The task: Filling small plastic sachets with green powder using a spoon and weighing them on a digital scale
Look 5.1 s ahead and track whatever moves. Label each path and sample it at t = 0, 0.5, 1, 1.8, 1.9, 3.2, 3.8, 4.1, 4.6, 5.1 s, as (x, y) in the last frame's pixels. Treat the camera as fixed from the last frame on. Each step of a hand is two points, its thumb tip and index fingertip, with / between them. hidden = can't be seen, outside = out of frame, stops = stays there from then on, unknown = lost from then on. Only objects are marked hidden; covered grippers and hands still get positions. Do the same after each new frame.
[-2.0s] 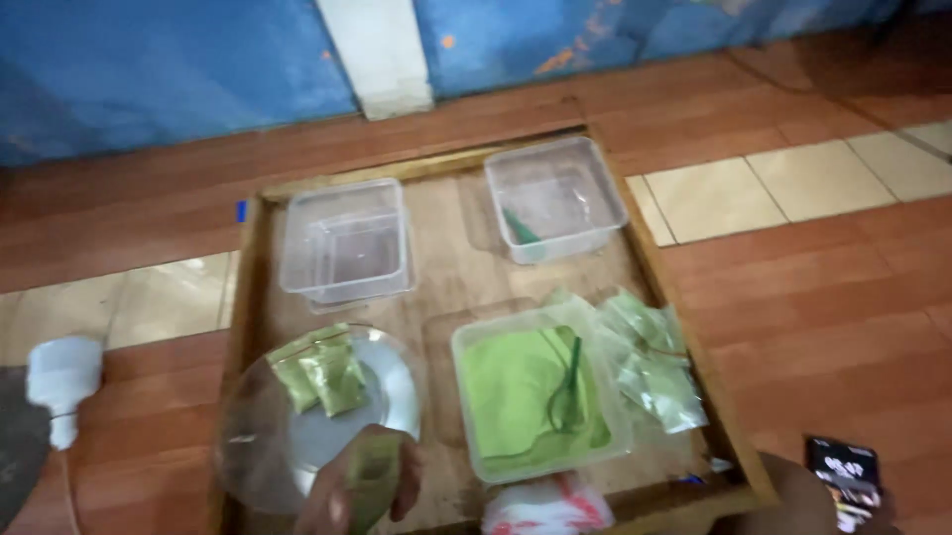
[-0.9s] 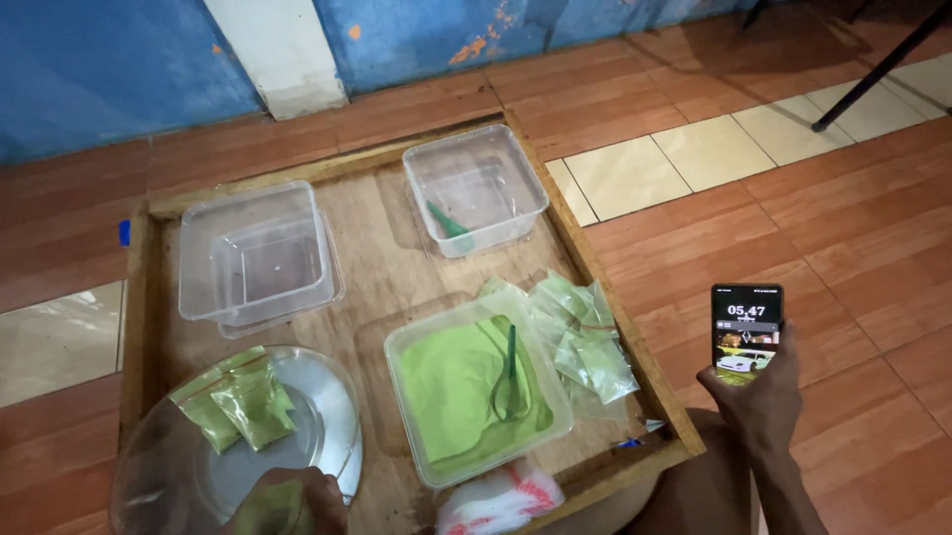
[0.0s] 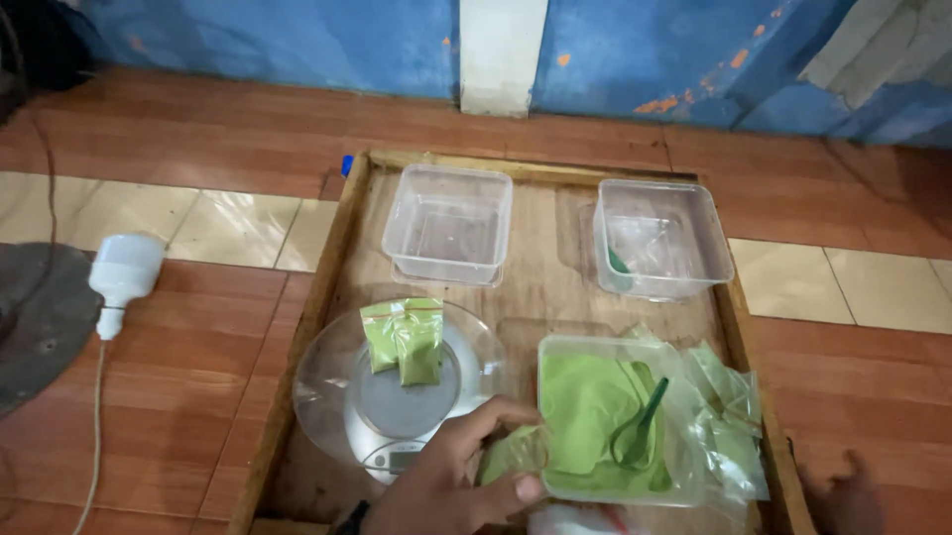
green plastic spoon: (643, 427) (643, 427) (636, 437) (719, 410) (757, 390) (698, 439) (712, 411) (662, 449) (691, 445) (702, 433)
small clear plastic sachet: (515, 455) (546, 424) (559, 434) (599, 354) (597, 358) (594, 393) (606, 405) (597, 401) (599, 414) (606, 417)
left hand: (540, 482)/(547, 435) (544, 429)/(572, 408) (571, 438)/(567, 440) (618, 362)/(617, 335) (621, 371)/(623, 343) (608, 404)/(616, 371) (622, 423)/(620, 385) (614, 415)/(614, 376) (613, 436)/(606, 393) (617, 439)/(612, 393)
right hand: (811, 455)/(855, 451) (672, 378)/(692, 367) (641, 420)/(646, 406) (778, 392)/(759, 390) (818, 376)/(809, 370) (750, 420)/(737, 417) (796, 426)/(775, 417) (690, 441)/(690, 430) (738, 424)/(721, 428) (764, 449)/(739, 432)

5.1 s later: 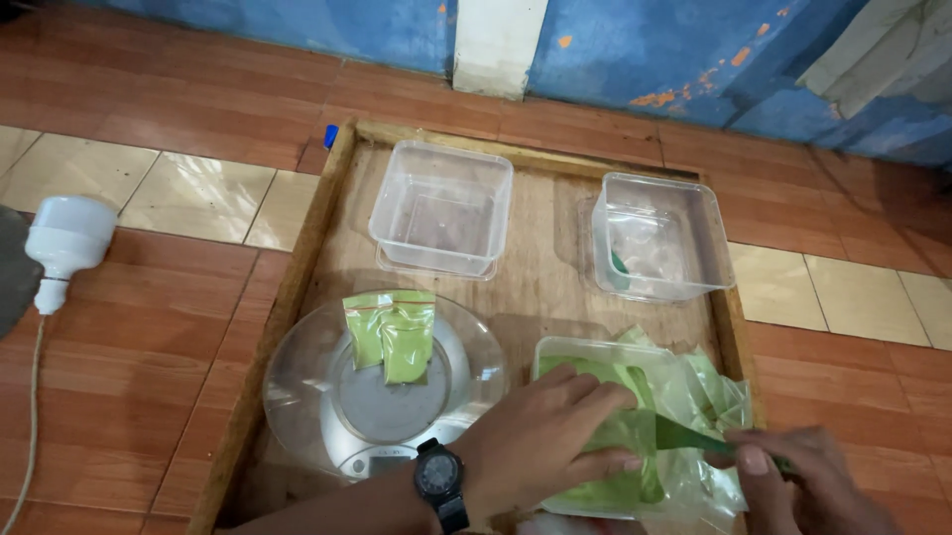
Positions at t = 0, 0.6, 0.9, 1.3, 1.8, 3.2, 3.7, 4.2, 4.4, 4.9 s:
green plastic spoon: (702, 443) (651, 453) (680, 447) (725, 431) (654, 449) (650, 452) (726, 447) (758, 438) (659, 442) (689, 445)
small clear plastic sachet: (622, 434) (615, 416) (618, 424) (612, 433) (609, 421) (613, 424) (610, 429) (606, 432) (601, 414) (602, 420)
left hand: (638, 461)/(626, 406) (636, 452)/(628, 383) (638, 446)/(615, 427) (640, 452)/(598, 443) (633, 434)/(620, 408) (640, 443)/(625, 436) (637, 443)/(620, 424) (635, 445)/(610, 440) (630, 423)/(616, 404) (629, 433)/(613, 401)
right hand: (768, 464)/(742, 445) (664, 445)/(661, 432) (729, 431)/(718, 428) (793, 426)/(769, 428) (679, 447)/(674, 435) (666, 452)/(666, 435) (791, 432)/(771, 428) (819, 446)/(797, 437) (701, 442)/(697, 433) (748, 434)/(730, 429)

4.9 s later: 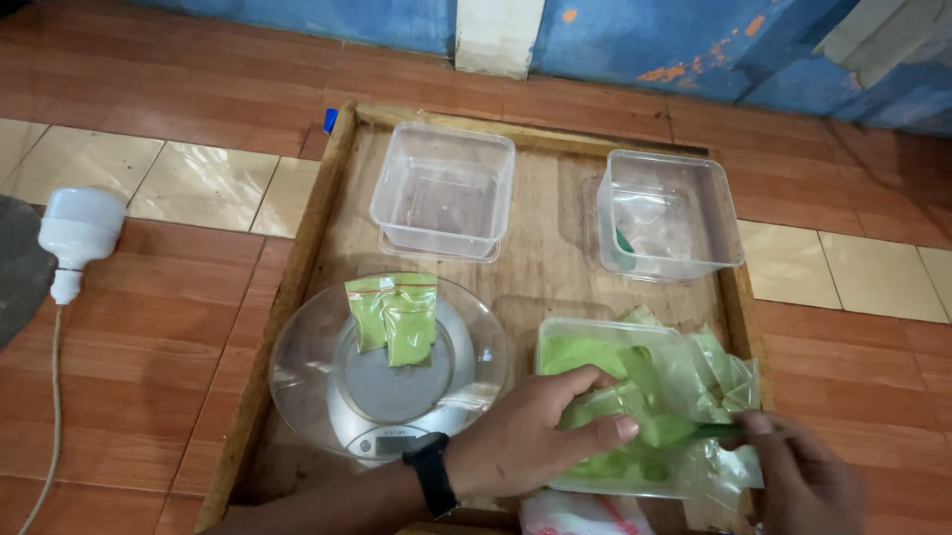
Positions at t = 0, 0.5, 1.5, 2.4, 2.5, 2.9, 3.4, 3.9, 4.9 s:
green plastic spoon: (696, 431) (713, 420) (754, 428) (652, 437) (661, 437) (767, 420) (695, 423) (671, 437) (646, 437)
left hand: (630, 422)/(617, 389) (638, 434)/(622, 422) (637, 437)/(627, 395) (632, 425)/(622, 396) (633, 426)/(620, 395) (639, 442)/(631, 406) (624, 420)/(610, 405) (627, 425)/(616, 410) (641, 402)/(628, 403)
right hand: (757, 420)/(738, 415) (785, 433)/(771, 422) (823, 422)/(805, 412) (671, 434)/(670, 421) (694, 426)/(688, 424) (835, 417)/(814, 408) (749, 428)/(740, 420) (721, 425)/(711, 425) (665, 444)/(665, 431)

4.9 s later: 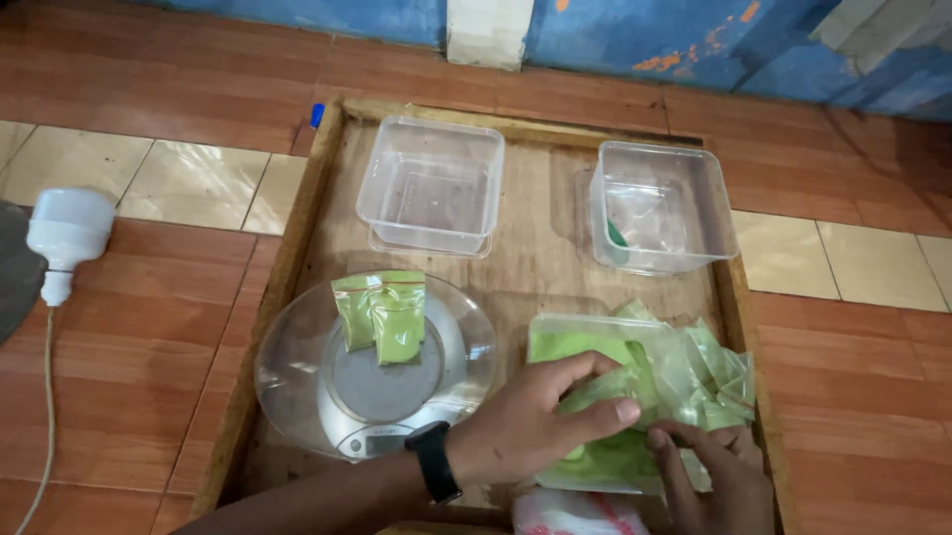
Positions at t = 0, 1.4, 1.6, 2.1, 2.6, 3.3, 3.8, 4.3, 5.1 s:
green plastic spoon: (641, 432) (645, 433) (683, 430) (726, 414) (658, 439) (647, 437) (761, 422) (748, 410) (718, 422)
small clear plastic sachet: (601, 392) (595, 394) (595, 400) (599, 411) (611, 418) (600, 398) (607, 412) (603, 409) (599, 406)
left hand: (632, 400)/(620, 400) (624, 403)/(603, 424) (628, 410)/(602, 433) (635, 427)/(608, 438) (633, 450)/(639, 396) (619, 406)/(615, 404) (630, 424)/(616, 426) (623, 421)/(623, 402) (622, 415)/(618, 400)
right hand: (660, 440)/(660, 426) (671, 434)/(670, 422) (736, 421)/(722, 415) (821, 432)/(798, 429) (681, 439)/(679, 430) (667, 435)/(664, 424) (838, 428)/(822, 419) (823, 425)/(807, 421) (790, 416)/(770, 407)

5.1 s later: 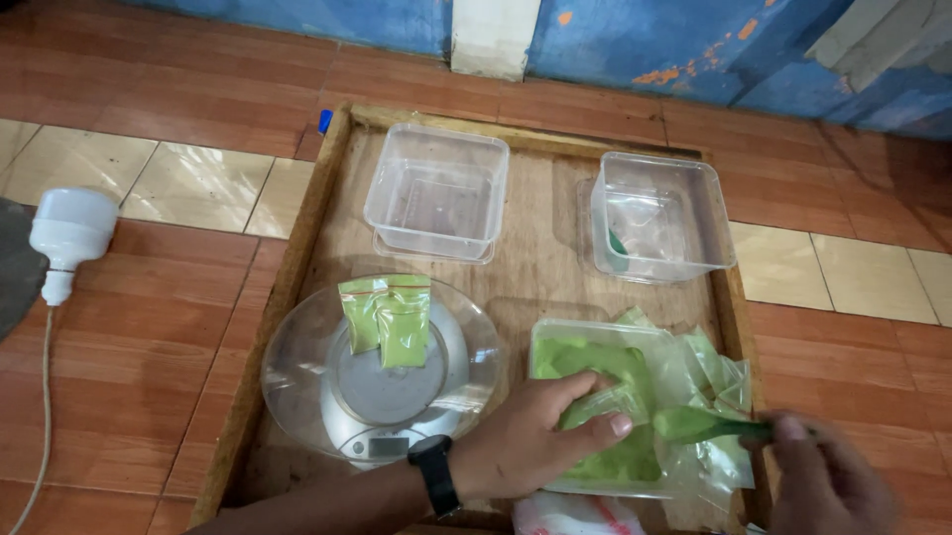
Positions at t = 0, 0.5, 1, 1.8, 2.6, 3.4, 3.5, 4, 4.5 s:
green plastic spoon: (717, 427) (749, 413) (647, 441) (744, 410) (717, 425) (636, 433) (639, 432) (751, 421) (692, 418)
left hand: (626, 417)/(620, 403) (623, 420)/(618, 413) (623, 421)/(608, 424) (625, 425)/(618, 397) (623, 424)/(615, 393) (624, 419)/(619, 406) (623, 417)/(618, 409) (625, 431)/(619, 392) (621, 419)/(614, 388)
right hand: (788, 421)/(768, 412) (821, 429)/(803, 422) (670, 436)/(664, 428) (820, 422)/(801, 413) (781, 414)/(758, 410) (654, 435)/(655, 419) (657, 432)/(655, 420) (820, 420)/(804, 415) (750, 421)/(741, 413)

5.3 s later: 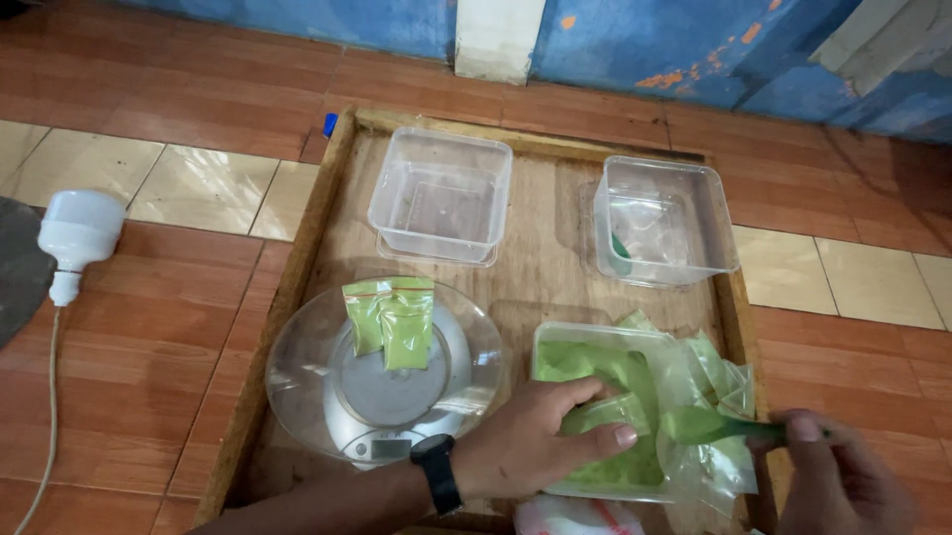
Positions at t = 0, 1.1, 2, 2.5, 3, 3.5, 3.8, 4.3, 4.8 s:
green plastic spoon: (729, 428) (663, 440) (698, 426) (676, 449) (702, 432) (643, 447) (665, 448) (692, 426) (650, 447)
left hand: (630, 431)/(624, 400) (634, 435)/(621, 427) (629, 428)/(626, 400) (629, 426)/(623, 413) (632, 441)/(622, 409) (629, 427)/(616, 421) (629, 431)/(619, 422) (633, 438)/(616, 424) (630, 431)/(622, 418)
right hand: (797, 417)/(789, 406) (703, 434)/(694, 429) (758, 436)/(742, 425) (726, 441)/(710, 437) (787, 462)/(762, 439) (656, 447)/(656, 438) (706, 443)/(695, 439) (770, 443)/(754, 433) (667, 447)/(664, 436)

